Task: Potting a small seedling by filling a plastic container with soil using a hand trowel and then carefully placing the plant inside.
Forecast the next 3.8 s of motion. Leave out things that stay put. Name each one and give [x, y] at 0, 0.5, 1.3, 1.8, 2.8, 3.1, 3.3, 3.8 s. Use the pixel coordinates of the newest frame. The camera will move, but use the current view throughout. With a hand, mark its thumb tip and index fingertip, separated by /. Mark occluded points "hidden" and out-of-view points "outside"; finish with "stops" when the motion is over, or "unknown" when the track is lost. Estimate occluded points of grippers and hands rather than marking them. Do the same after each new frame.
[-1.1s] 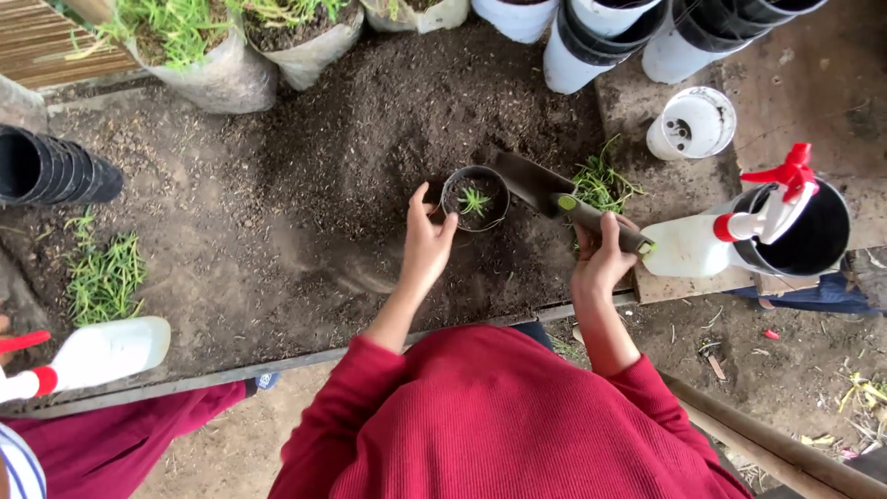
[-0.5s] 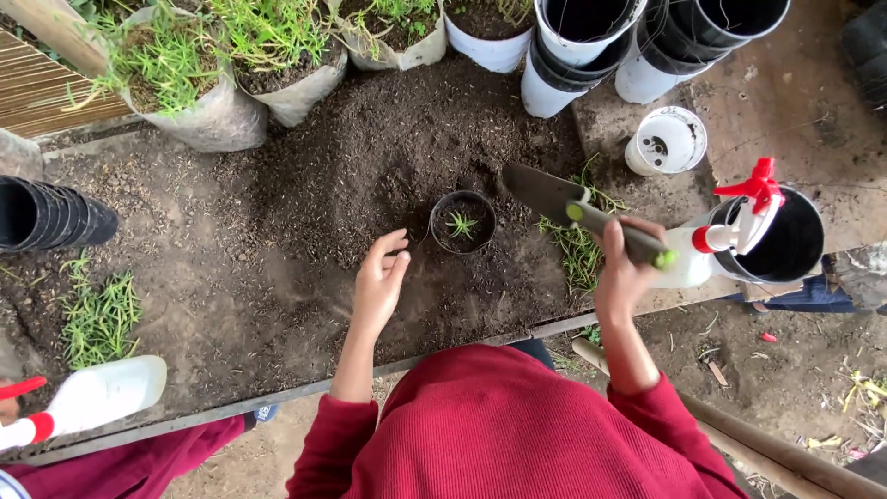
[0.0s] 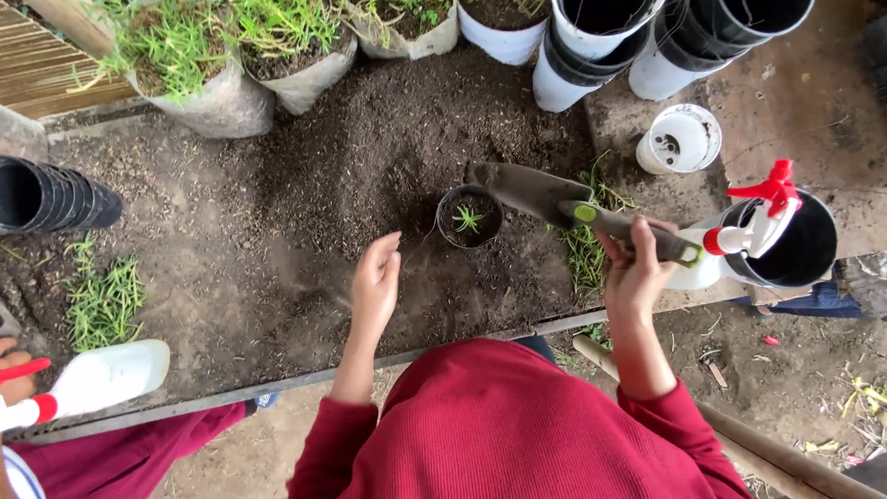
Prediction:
hand trowel with green-accented handle: [579, 211] [571, 222] [589, 199] [570, 214] [557, 200] stops
left hand: [396, 254]/[399, 233] [446, 218]/[461, 200] [441, 227]/[472, 203] [473, 231]/[467, 199] [429, 252]/[437, 250] [443, 229]/[467, 230] [452, 224]/[466, 213] [456, 215]/[464, 219]
right hand: [641, 217]/[646, 223] [608, 243]/[619, 238] [633, 215]/[633, 222] [597, 250]/[606, 245] [543, 260]/[534, 259] [486, 266]/[479, 228] [493, 246]/[487, 241] [469, 209]/[469, 208]

